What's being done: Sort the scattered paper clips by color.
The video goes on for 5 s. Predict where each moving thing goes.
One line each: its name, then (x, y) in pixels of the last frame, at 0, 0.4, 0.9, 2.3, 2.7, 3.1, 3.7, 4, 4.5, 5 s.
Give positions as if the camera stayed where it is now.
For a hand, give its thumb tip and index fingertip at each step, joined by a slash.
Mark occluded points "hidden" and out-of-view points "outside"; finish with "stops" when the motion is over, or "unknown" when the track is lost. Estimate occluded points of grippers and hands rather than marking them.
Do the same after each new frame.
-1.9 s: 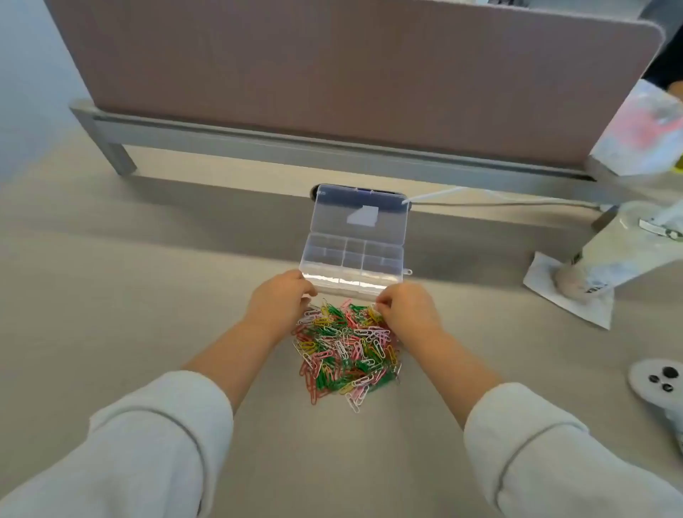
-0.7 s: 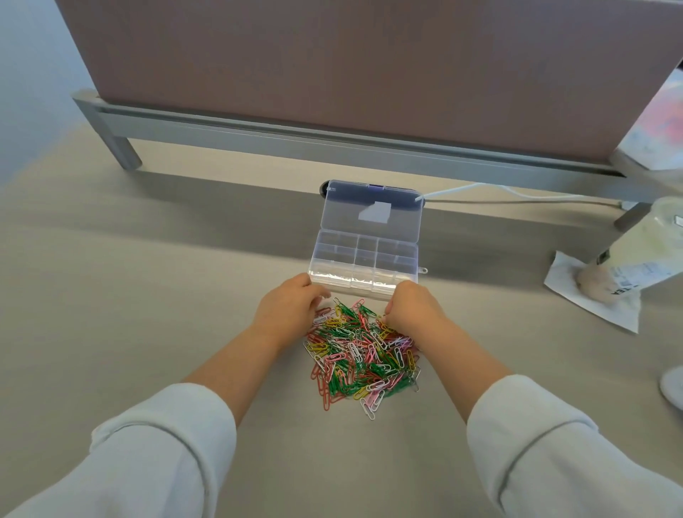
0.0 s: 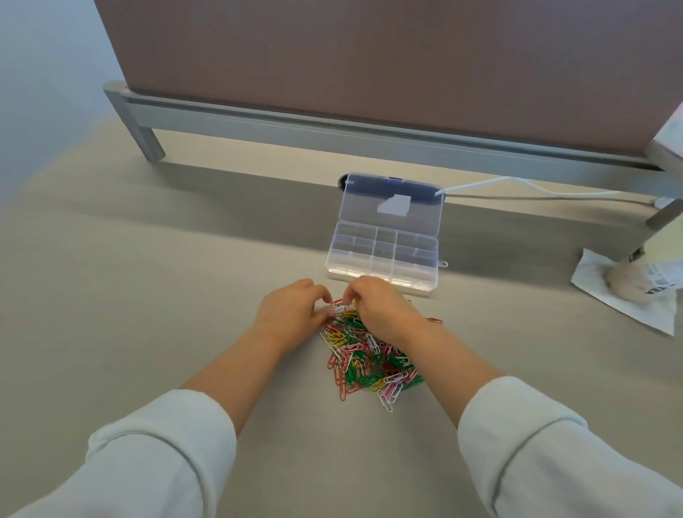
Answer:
left hand: (335, 300)/(329, 293) (328, 305)/(323, 302) (332, 301)/(332, 292) (381, 321)/(381, 319) (386, 315)/(397, 316) (383, 310)/(385, 310) (399, 318)/(379, 320) (397, 314)/(398, 309) (395, 322)/(391, 313) (380, 304)/(402, 306)
right hand: (365, 299)/(343, 300) (350, 301)/(345, 302) (351, 306)/(347, 308) (408, 333)/(411, 329) (418, 342)/(422, 333) (418, 325)/(421, 327) (409, 322)/(417, 322) (414, 316)/(419, 323) (430, 297)/(435, 317) (438, 309)/(418, 325)

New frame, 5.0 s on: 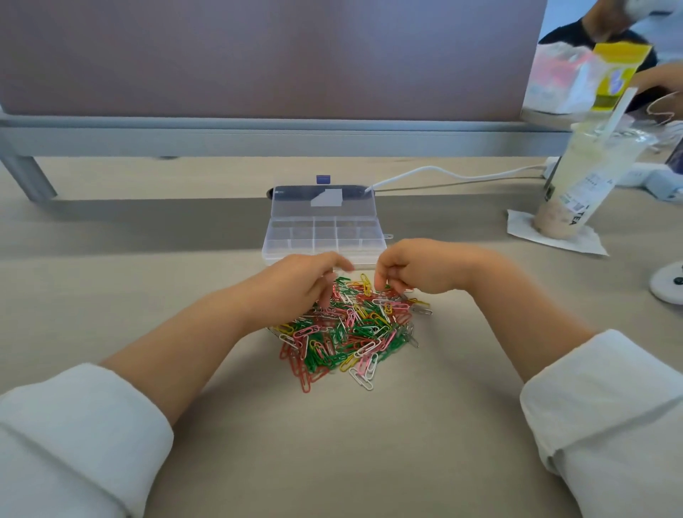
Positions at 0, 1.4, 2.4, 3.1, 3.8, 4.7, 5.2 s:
bunch of white paper clips: hidden (380, 260) (400, 273) (388, 288) (387, 279) (380, 298) (376, 310)
left hand: (331, 270)/(356, 270) (341, 308)/(344, 304) (338, 311)/(325, 309) (332, 277)/(320, 287) (328, 298)/(335, 286) (298, 316)/(291, 325) (290, 331)/(295, 326)
right hand: (395, 268)/(378, 290) (378, 265)/(367, 273) (385, 306)/(385, 298) (379, 302)/(388, 305) (378, 289)/(384, 295) (330, 283)/(363, 317) (359, 355)/(365, 348)

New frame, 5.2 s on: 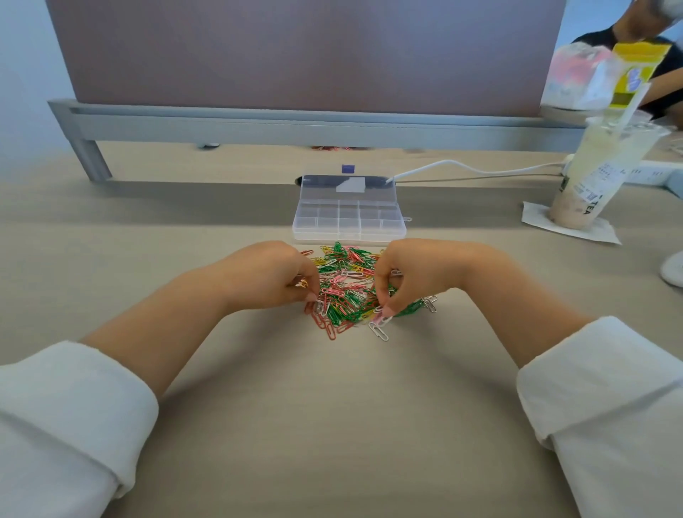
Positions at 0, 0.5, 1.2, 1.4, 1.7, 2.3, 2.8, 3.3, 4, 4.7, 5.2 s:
bunch of white paper clips: (395, 273) (393, 272) (394, 273) (395, 273) (395, 273) (395, 272) (398, 273) hidden hidden (390, 284) (377, 273)
left hand: (317, 290)/(321, 288) (320, 272)/(315, 278) (322, 267)/(330, 285) (342, 268)/(305, 286) (342, 300)/(326, 296) (325, 290)/(312, 293) (328, 279)/(314, 290) (323, 266)/(313, 278) (323, 268)/(317, 289) (320, 228)/(306, 262) (334, 242)/(306, 269)
right hand: (378, 312)/(384, 306) (374, 301)/(377, 293) (372, 264)/(366, 280) (377, 264)/(368, 282) (382, 305)/(378, 305) (378, 306)/(376, 296) (377, 305)/(382, 296) (375, 271)/(381, 279) (354, 284)/(394, 299) (373, 312)/(374, 311) (374, 286)/(373, 287)

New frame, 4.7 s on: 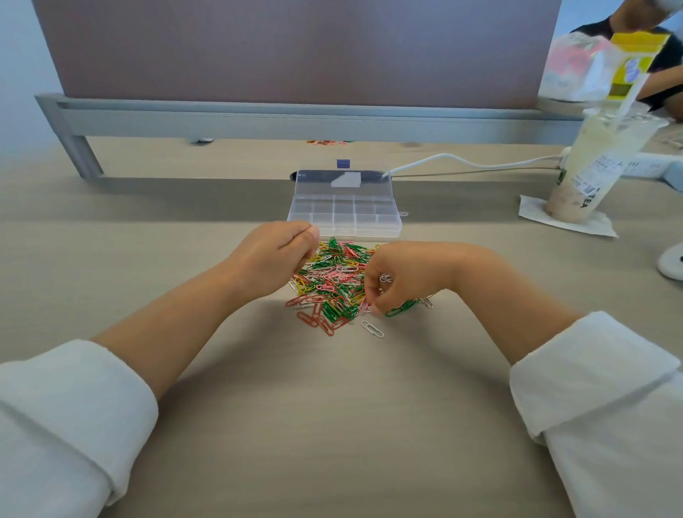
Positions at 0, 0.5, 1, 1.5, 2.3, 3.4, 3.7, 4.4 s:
bunch of white paper clips: (385, 280) (372, 268) (376, 276) (380, 285) (380, 277) (374, 276) (381, 272) (371, 272)
left hand: (313, 224)/(299, 258) (328, 238)/(299, 266) (326, 234)/(298, 262) (327, 234)/(301, 263) (317, 237)/(296, 266) (327, 304)/(336, 299) (345, 298)/(341, 291) (321, 253)/(317, 267)
right hand: (368, 308)/(369, 307) (369, 282)/(369, 283) (337, 272)/(379, 293) (359, 323)/(370, 315) (364, 297)/(373, 298) (350, 300)/(359, 294) (358, 299)/(368, 291) (348, 299)/(358, 292)

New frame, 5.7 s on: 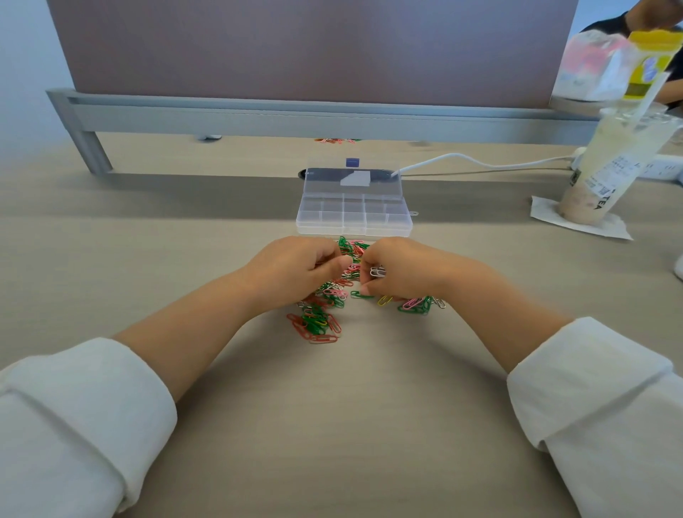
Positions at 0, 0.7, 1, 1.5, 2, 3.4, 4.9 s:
bunch of white paper clips: (377, 271) (384, 270) (383, 274) hidden hidden (386, 264) (372, 253)
left hand: (347, 254)/(329, 275) (335, 271)/(351, 270) (341, 276)/(346, 270) (332, 282)/(347, 270) (332, 289)/(332, 287) (336, 236)/(314, 264) (325, 252)/(315, 259)
right hand: (355, 286)/(361, 283) (367, 291)/(367, 290) (367, 289)/(379, 295) (364, 261)/(349, 263) (349, 245)/(387, 266) (366, 284)/(371, 283) (359, 251)/(346, 250)

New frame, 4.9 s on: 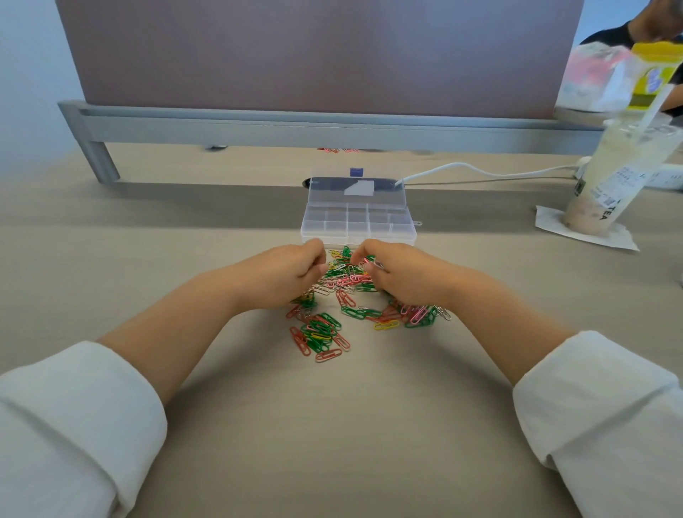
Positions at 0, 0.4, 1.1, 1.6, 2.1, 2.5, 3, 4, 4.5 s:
bunch of white paper clips: (376, 264) hidden hidden (400, 245) (393, 253) (390, 258) (389, 258) (387, 258) (394, 256)
left hand: (329, 263)/(319, 270) (319, 231)/(310, 260) (345, 227)/(335, 248) (343, 255)/(340, 257) (334, 271)/(340, 271) (336, 264)/(330, 266) (337, 275)/(330, 272) (353, 234)/(321, 255) (363, 279)/(362, 275)
right hand: (364, 262)/(350, 261) (355, 238)/(378, 275) (374, 238)/(388, 261) (374, 275)/(380, 274) (378, 289)/(378, 284) (376, 276)/(382, 279) (360, 251)/(366, 268) (369, 280)/(370, 279) (376, 286)/(379, 283)

